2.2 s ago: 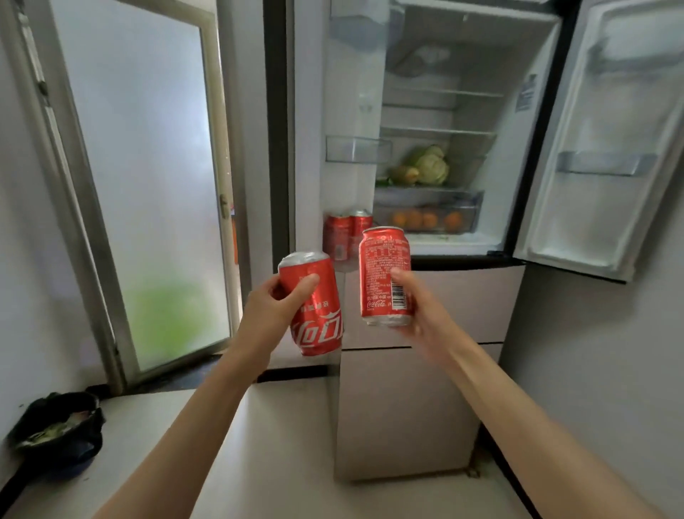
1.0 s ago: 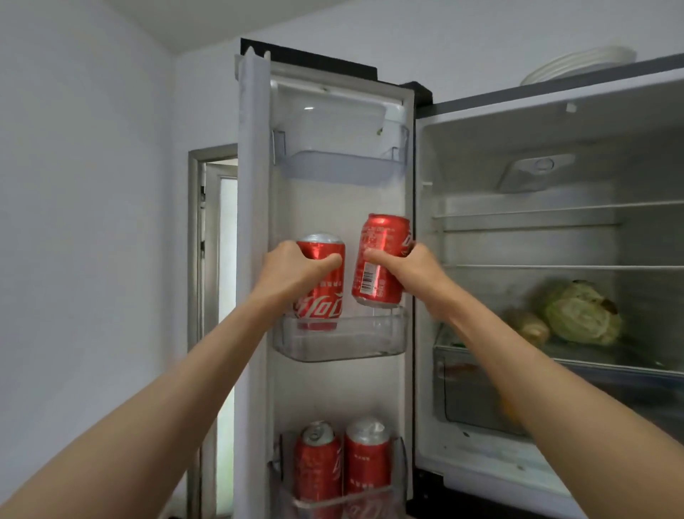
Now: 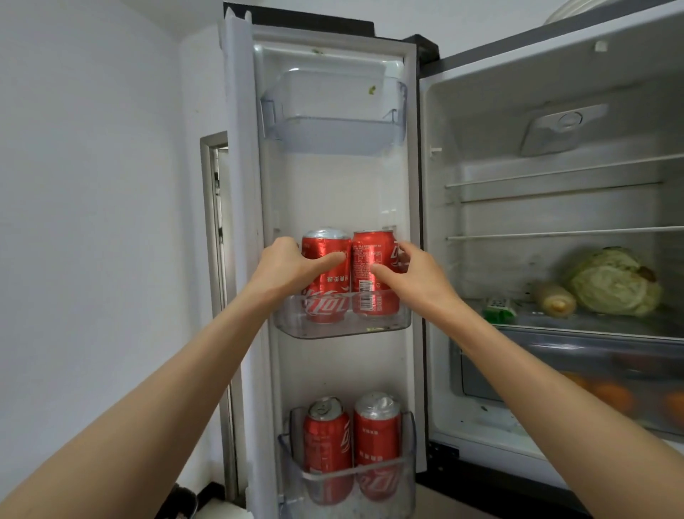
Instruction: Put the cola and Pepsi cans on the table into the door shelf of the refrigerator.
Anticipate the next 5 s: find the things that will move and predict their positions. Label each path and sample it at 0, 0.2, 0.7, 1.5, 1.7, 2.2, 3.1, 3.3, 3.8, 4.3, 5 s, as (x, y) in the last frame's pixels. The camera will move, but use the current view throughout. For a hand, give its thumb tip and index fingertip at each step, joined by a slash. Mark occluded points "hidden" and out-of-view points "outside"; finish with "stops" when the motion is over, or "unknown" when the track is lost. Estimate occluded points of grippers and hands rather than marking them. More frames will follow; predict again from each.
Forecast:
left hand: (344, 252)/(320, 263) (328, 245)/(295, 226) (23, 351)/(38, 289) unknown
right hand: (366, 261)/(376, 241) (368, 250)/(384, 223) (73, 342)/(125, 264) unknown

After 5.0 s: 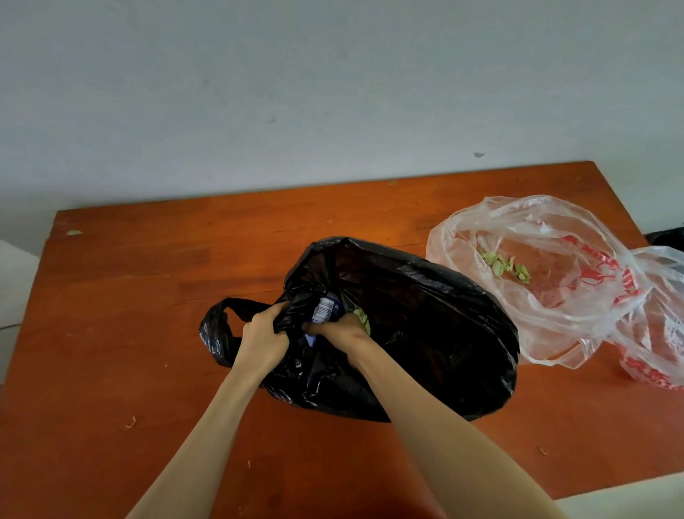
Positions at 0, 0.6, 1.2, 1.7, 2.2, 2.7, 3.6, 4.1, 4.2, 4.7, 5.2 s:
blue Pepsi can: (322, 320) (342, 324) (402, 321) (671, 474) hidden hidden hidden hidden hidden hidden hidden
black plastic bag: (371, 330) (378, 349) (381, 349) (445, 427) (445, 427) hidden hidden hidden hidden hidden hidden
left hand: (279, 329)/(293, 299) (291, 336)/(303, 303) (345, 327)/(327, 282) (567, 383)/(582, 318) unknown
right hand: (302, 325)/(317, 324) (324, 328)/(338, 329) (407, 315)/(390, 312) (667, 477)/(597, 415) unknown

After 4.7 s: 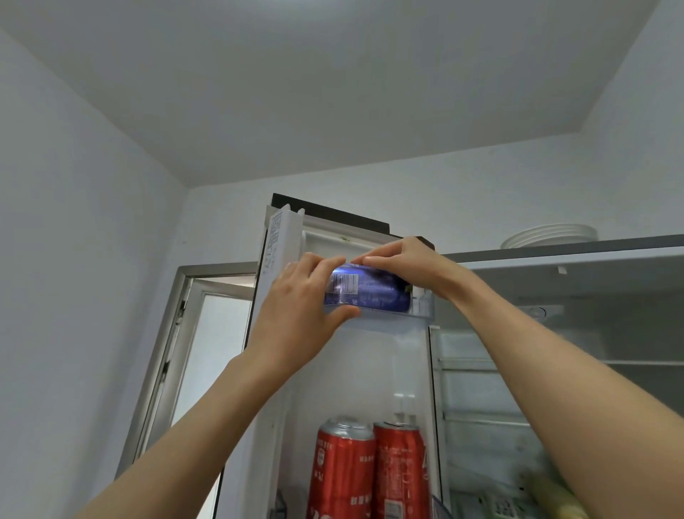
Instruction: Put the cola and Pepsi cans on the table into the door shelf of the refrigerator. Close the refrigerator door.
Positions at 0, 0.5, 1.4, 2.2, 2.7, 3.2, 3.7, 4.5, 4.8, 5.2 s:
refrigerator door with torn white paper: (347, 409) (347, 409) (326, 465) (531, 512) (541, 487) (520, 457) (516, 470) (550, 473) stops
left hand: (358, 305)/(343, 251) (312, 360)/(302, 300) outside/(256, 489) outside outside outside outside outside outside unknown
right hand: (361, 258)/(348, 264) (356, 350)/(361, 297) outside outside outside outside outside outside unknown

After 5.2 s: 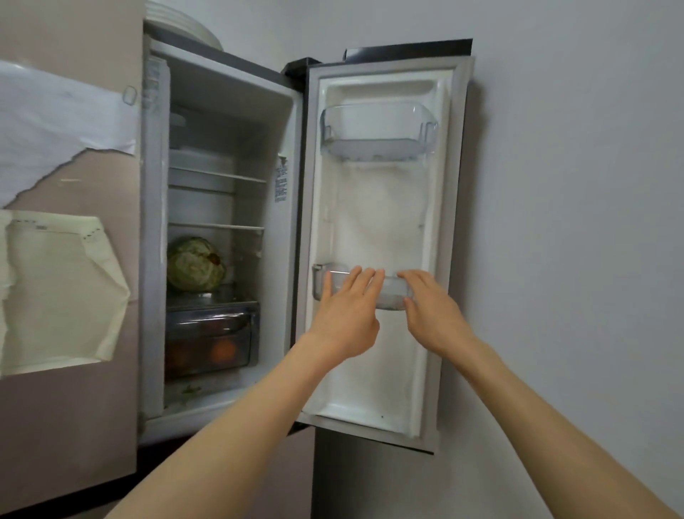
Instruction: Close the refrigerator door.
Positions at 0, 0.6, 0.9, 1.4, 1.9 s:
refrigerator door with blue-green sticker: (383, 246) (363, 245) (341, 246) (276, 235) (287, 239)
left hand: (367, 309)/(378, 262) (292, 297)/(281, 266) (235, 300)/(236, 259) (122, 296)/(121, 252) (60, 293)/(54, 248)
right hand: (403, 297)/(397, 273) (369, 289)/(380, 248) (289, 273)/(313, 218) (179, 282)/(172, 234) (150, 272)/(171, 231)

